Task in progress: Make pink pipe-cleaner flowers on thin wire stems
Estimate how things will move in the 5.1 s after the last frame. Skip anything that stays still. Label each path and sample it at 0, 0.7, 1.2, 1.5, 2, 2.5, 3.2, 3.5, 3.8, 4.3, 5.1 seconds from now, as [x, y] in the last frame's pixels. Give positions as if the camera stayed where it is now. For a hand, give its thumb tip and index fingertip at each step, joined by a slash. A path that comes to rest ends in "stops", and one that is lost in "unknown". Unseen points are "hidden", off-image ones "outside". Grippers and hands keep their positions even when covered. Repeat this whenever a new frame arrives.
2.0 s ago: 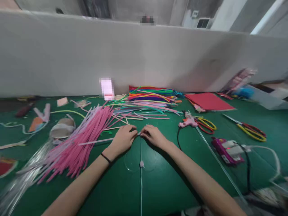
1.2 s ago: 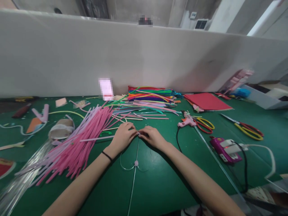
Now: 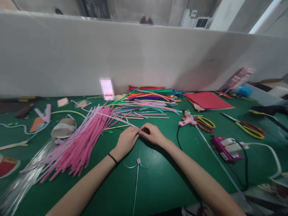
thin wire stem with loops and pink bud: [139, 161] [137, 161] [138, 161] [138, 161] [138, 161] [138, 161] [139, 161] [143, 161] [144, 161] [160, 152] [144, 164]
pale pink pipe cleaner: [119, 121] [137, 113] [127, 113] [119, 119] [117, 120] [119, 161] [115, 156] [112, 153] [110, 150] [105, 140] [105, 156]
left hand: [139, 134]/[141, 134] [140, 133]/[140, 134] [140, 134]/[140, 135] [139, 133]/[140, 134] [141, 132]/[141, 133] [141, 132]/[140, 134] [141, 133]/[140, 134] [139, 134]/[140, 135] [137, 134]/[136, 137] [136, 135]/[133, 136] [141, 132]/[141, 132]
right hand: [140, 133]/[141, 133] [141, 132]/[142, 132] [142, 134]/[142, 134] [142, 133]/[142, 134] [142, 133]/[142, 134] [141, 134]/[140, 134] [142, 132]/[142, 134] [142, 132]/[142, 133] [143, 131]/[143, 132] [145, 131]/[146, 131] [142, 133]/[144, 132]

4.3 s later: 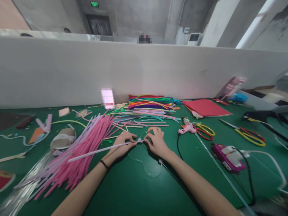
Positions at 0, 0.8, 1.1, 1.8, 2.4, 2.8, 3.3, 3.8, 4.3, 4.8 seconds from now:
thin wire stem with loops and pink bud: [161, 161] [144, 176] [140, 179] [162, 167] [136, 155] [133, 158] [131, 161] [131, 155] [134, 167] [144, 168]
pale pink pipe cleaner: [104, 150] [104, 167] [97, 168] [97, 154] [92, 110] [92, 109] [91, 110] [105, 108] [127, 123] [132, 127]
left hand: [136, 144]/[133, 145] [140, 141]/[141, 141] [139, 142]/[140, 143] [139, 146]/[137, 148] [133, 115]/[131, 113] [137, 117]/[132, 115] [137, 119]/[132, 116] [81, 95]/[59, 89] [136, 124]/[135, 125] [138, 126]/[138, 129]
right hand: [145, 140]/[146, 140] [142, 142]/[144, 141] [142, 144]/[143, 143] [144, 144]/[143, 144] [141, 118]/[140, 118] [140, 120]/[138, 120] [141, 121]/[139, 119] [143, 118]/[142, 119] [138, 124]/[137, 122] [139, 129]/[139, 125]

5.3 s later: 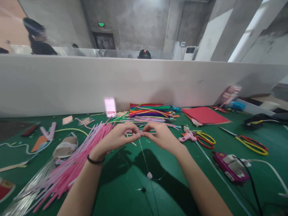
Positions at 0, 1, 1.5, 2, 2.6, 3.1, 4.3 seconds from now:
thin wire stem with loops and pink bud: [149, 175] [153, 173] [152, 171] [153, 170] [154, 170] [153, 169] [152, 170]
pale pink pipe cleaner: [135, 134] [119, 151] [119, 148] [119, 149] [120, 148] [137, 133] [136, 134]

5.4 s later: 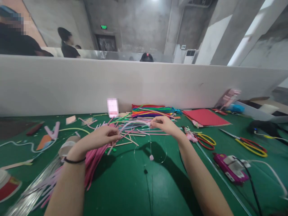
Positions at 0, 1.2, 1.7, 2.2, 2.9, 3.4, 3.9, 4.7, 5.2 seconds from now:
thin wire stem with loops and pink bud: [152, 158] [136, 158] [136, 156] [137, 157] [125, 151] [129, 163] [133, 172] [137, 187] [135, 181]
pale pink pipe cleaner: [125, 127] [130, 151] [133, 142] [134, 140] [129, 118] [123, 124] [122, 127] [131, 111] [116, 119]
left hand: [124, 138]/[117, 144] [133, 135]/[140, 137] [117, 175]/[134, 162] [115, 136]/[113, 140] [106, 109]/[125, 111] [140, 125]/[140, 127] [142, 131]/[141, 133] [142, 138]/[137, 142] [140, 139]/[140, 140]
right hand: [150, 123]/[150, 126] [151, 124]/[149, 125] [153, 121]/[151, 122] [155, 122]/[154, 122] [146, 122]/[145, 125] [145, 124]/[144, 128] [144, 131]/[145, 134] [138, 144]/[143, 146] [139, 141]/[142, 144]

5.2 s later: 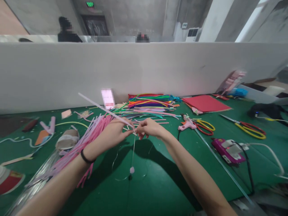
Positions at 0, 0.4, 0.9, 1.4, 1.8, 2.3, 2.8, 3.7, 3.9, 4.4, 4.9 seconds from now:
thin wire stem with loops and pink bud: [132, 170] [131, 168] [129, 169] [122, 172] [124, 145] [107, 152] [109, 152] [99, 160] [101, 161] [105, 161] [106, 161]
pale pink pipe cleaner: [107, 111] [100, 156] [104, 125] [104, 142] [151, 95] [129, 117] [127, 124] [118, 109] [136, 109] [136, 107] [137, 109]
scissors with red and yellow handles: [201, 125] [201, 125] [201, 125] [201, 125] [201, 125] [201, 125] [201, 125] [164, 146] [156, 145] [152, 140] [152, 140]
left hand: [134, 130]/[135, 131] [130, 135]/[135, 131] [128, 128]/[132, 135] [123, 126]/[132, 135] [128, 138]/[130, 135] [133, 137]/[135, 138] [136, 138]/[138, 136] [130, 137]/[131, 133] [131, 137]/[132, 133] [134, 138]/[134, 133] [134, 138]/[134, 133]
right hand: [134, 132]/[138, 135] [135, 133]/[136, 136] [132, 130]/[134, 135] [132, 134]/[135, 136] [144, 120]/[145, 122] [140, 135]/[141, 132] [204, 129]/[202, 127] [161, 155]/[165, 143] [159, 149]/[160, 142] [154, 145]/[156, 138] [153, 145]/[156, 138]

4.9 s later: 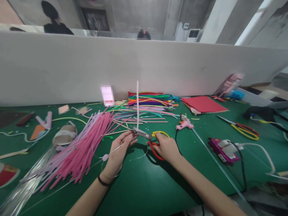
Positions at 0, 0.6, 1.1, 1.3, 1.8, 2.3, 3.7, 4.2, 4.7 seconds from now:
thin wire stem with loops and pink bud: [105, 157] [103, 151] [87, 138] [79, 121] [77, 119] [81, 120] [109, 133] [120, 139] [120, 141]
pale pink pipe cleaner: [138, 106] [138, 118] [141, 111] stops
left hand: [134, 135]/[134, 131] [132, 135]/[133, 133] [128, 132]/[130, 126] [127, 124]/[129, 119] [129, 123]/[131, 117] [131, 123]/[133, 117] [138, 137]/[139, 133] [141, 144]/[142, 138] [140, 141]/[140, 143]
right hand: [151, 143]/[155, 136] [151, 140]/[156, 137] [146, 133]/[143, 136] [141, 125]/[137, 127] [138, 122]/[135, 122] [137, 120]/[136, 122] unknown

